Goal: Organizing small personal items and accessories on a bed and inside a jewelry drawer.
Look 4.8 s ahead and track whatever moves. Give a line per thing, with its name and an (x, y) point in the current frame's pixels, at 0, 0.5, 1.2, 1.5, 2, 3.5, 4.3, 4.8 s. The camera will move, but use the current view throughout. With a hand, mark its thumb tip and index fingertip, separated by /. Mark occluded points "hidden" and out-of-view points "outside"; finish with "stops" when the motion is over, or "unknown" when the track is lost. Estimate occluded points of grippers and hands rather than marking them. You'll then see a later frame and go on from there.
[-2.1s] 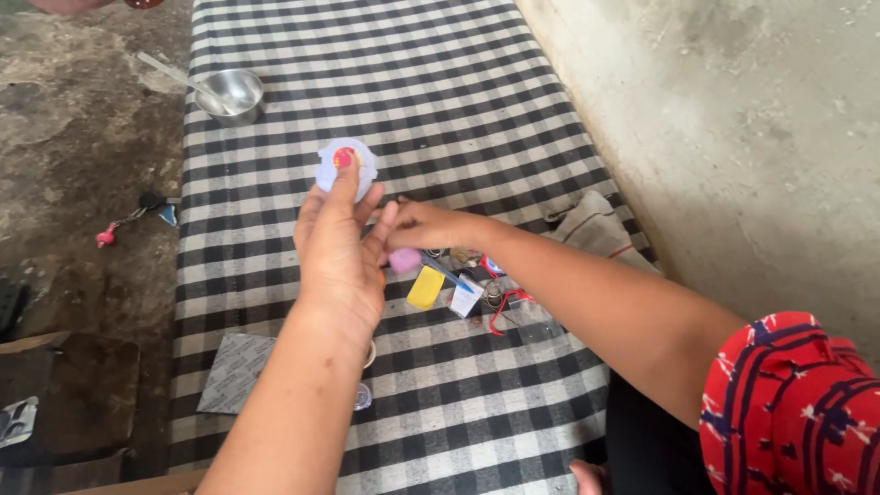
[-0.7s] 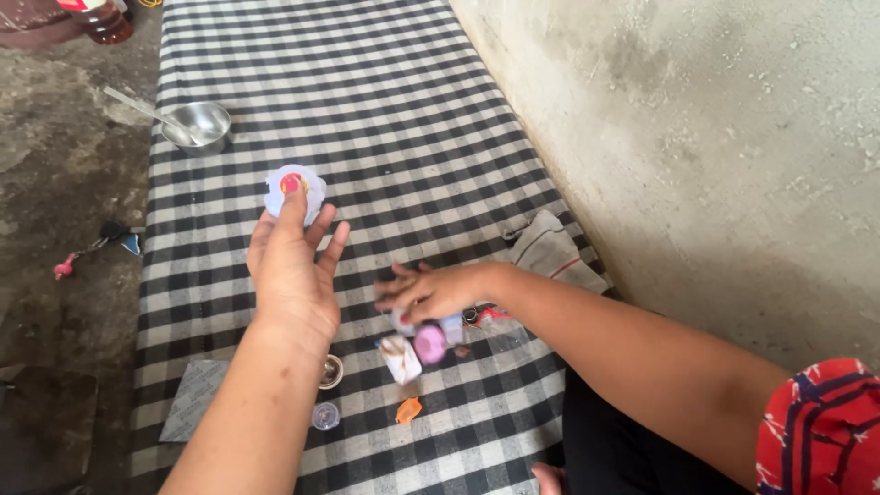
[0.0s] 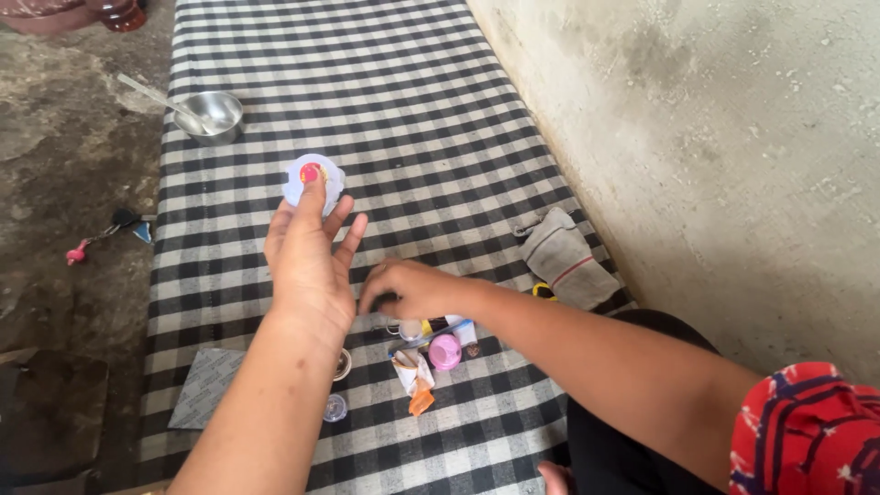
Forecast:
round translucent box with red sticker: (314, 182) (316, 183) (318, 183) (318, 182) (319, 177) (329, 181) (337, 189) (356, 201)
pink round container: (444, 352) (444, 352) (444, 352) (444, 352) (444, 352) (444, 352) (449, 383) (414, 208)
crumpled white paper packet: (413, 370) (413, 370) (413, 370) (413, 370) (413, 370) (416, 382) (423, 282) (423, 282)
left hand: (315, 181)/(315, 180) (317, 180)/(320, 178) (319, 183)/(320, 181) (322, 179)/(323, 177) (320, 176)/(320, 177) (329, 177)/(334, 181) (336, 180)/(333, 198) (356, 191)/(359, 215)
right hand: (384, 319)/(367, 324) (379, 321)/(359, 313) (413, 334)/(410, 326) (382, 380)/(380, 375) (383, 309)/(369, 291) (433, 382)/(409, 368) (481, 386)/(445, 364) (419, 230)/(424, 207)

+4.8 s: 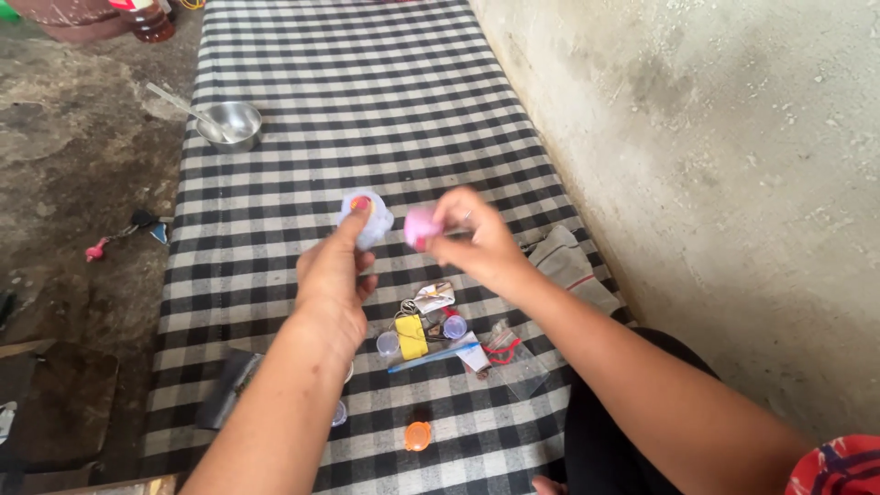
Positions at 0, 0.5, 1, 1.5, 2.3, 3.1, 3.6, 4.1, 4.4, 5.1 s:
round translucent box with red sticker: (364, 216) (374, 232) (343, 283) outside outside outside outside hidden hidden hidden
pink round container: (421, 227) (411, 211) (370, 327) outside hidden hidden hidden hidden hidden hidden
left hand: (365, 206)/(367, 230) (377, 226)/(381, 233) (350, 285)/(341, 268) (226, 475)/(240, 407) outside outside unknown
right hand: (424, 246)/(430, 224) (402, 239)/(408, 190) (376, 291)/(374, 229) outside/(207, 484) unknown

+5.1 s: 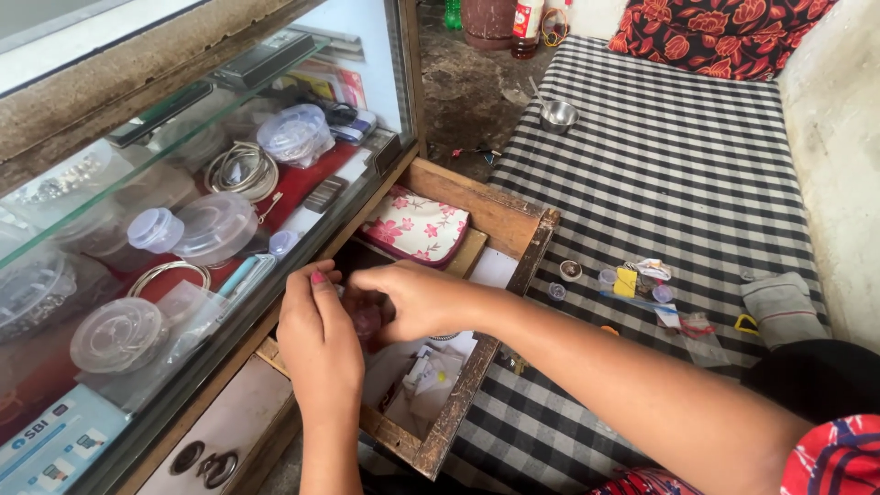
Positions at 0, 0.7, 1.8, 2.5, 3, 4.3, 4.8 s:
pink round container: (363, 315) (381, 378) (374, 391) stops
left hand: (316, 276)/(327, 267) (320, 276)/(332, 269) (317, 276)/(329, 271) (307, 275)/(323, 268) (319, 278)/(334, 275) (285, 274)/(333, 266) (286, 273)/(334, 269)
right hand: (373, 339)/(357, 314) (412, 386)/(407, 369) (395, 372)/(377, 364) (385, 321)/(357, 316) (367, 368)/(353, 334) (334, 347)/(342, 331) (457, 285)/(454, 280)

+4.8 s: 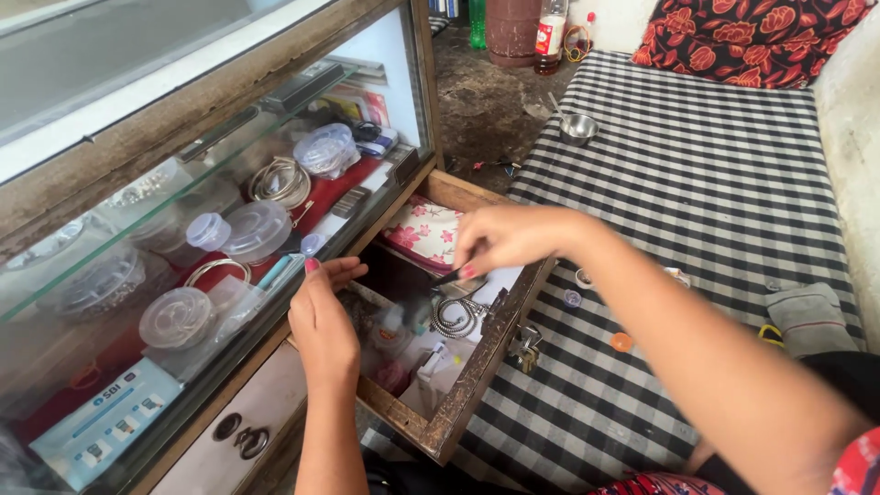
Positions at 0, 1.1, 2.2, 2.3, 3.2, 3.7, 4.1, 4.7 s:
black eyeglasses: (451, 278) hidden (516, 272) stops
left hand: (312, 267)/(354, 266) (313, 263)/(352, 266) (356, 297)/(365, 264) (353, 297)/(362, 265) (346, 284)/(358, 264) (332, 278)/(356, 263) stops
right hand: (464, 281)/(462, 278) (482, 330)/(472, 329) (418, 322)/(358, 291) (420, 337)/(393, 316) (412, 343)/(403, 326) (343, 343)/(345, 338) (361, 339)/(346, 331) (337, 338)/(332, 326)

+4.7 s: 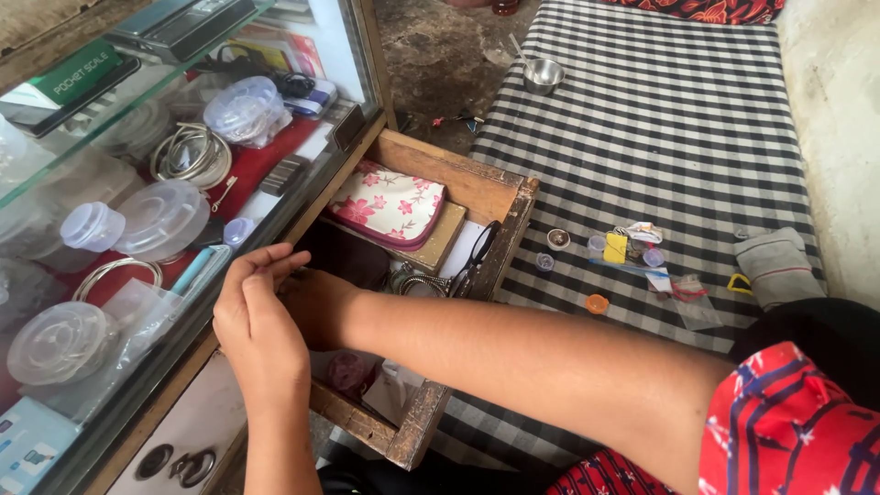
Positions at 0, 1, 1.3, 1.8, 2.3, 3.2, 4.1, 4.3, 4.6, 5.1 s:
pink round container: (349, 373) (349, 373) (331, 366) hidden hidden hidden hidden hidden hidden hidden
small lavender-lidded jar: (653, 257) (653, 257) (653, 257) (653, 257) (653, 257) (653, 257) (674, 256) (655, 265) (658, 223) (642, 199)
left hand: (251, 271)/(284, 250) (245, 277)/(280, 259) (247, 276)/(283, 254) (249, 273)/(286, 252) (257, 272)/(290, 255) (522, 212)/(541, 201) (646, 216)/(667, 207) (651, 222)/(672, 214) (655, 224)/(672, 202) (650, 208)/(652, 191)
right hand: (284, 329)/(277, 315) (289, 319)/(291, 323) (354, 387)/(323, 377) (304, 342)/(294, 340) (318, 346)/(313, 336) (537, 258)/(535, 253) (675, 259)/(673, 238) (658, 275)/(661, 256) (672, 211)/(658, 222) (624, 262)/(611, 238)

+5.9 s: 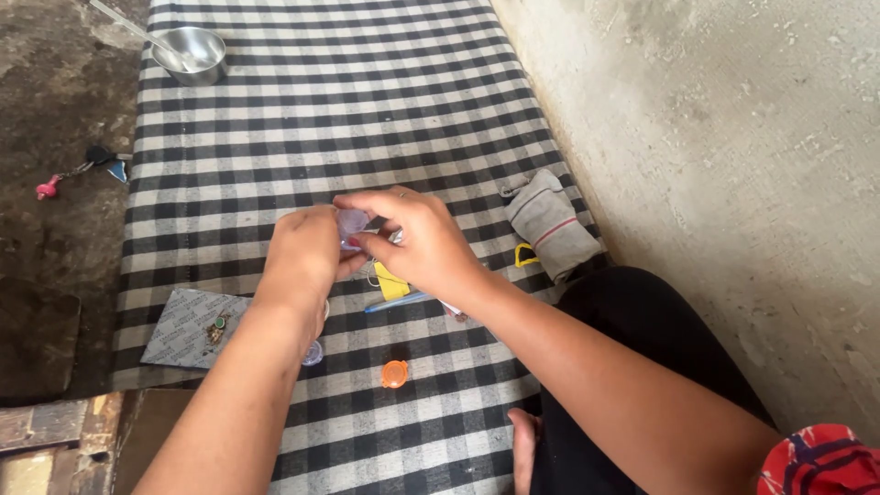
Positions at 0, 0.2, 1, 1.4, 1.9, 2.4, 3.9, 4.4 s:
small lavender-lidded jar: (345, 241) (347, 237) (353, 221) (354, 226) (315, 233) (324, 238) outside outside
small clear jar: (353, 223) (355, 225) (358, 214) (356, 222) (316, 226) (322, 230) outside outside
small bluish jar with trinkets: (312, 353) (312, 353) (324, 347) (329, 344) (358, 214) (343, 215) outside hidden
left hand: (331, 211)/(365, 218) (354, 212)/(364, 216) (350, 204)/(361, 189) (352, 210)/(361, 197) (308, 208)/(324, 192) (333, 209)/(349, 201) outside outside
right hand: (364, 239)/(337, 195) (366, 240)/(363, 134) (334, 385)/(300, 367) (336, 359)/(318, 343) (352, 229)/(344, 206) (342, 235)/(328, 190) outside outside

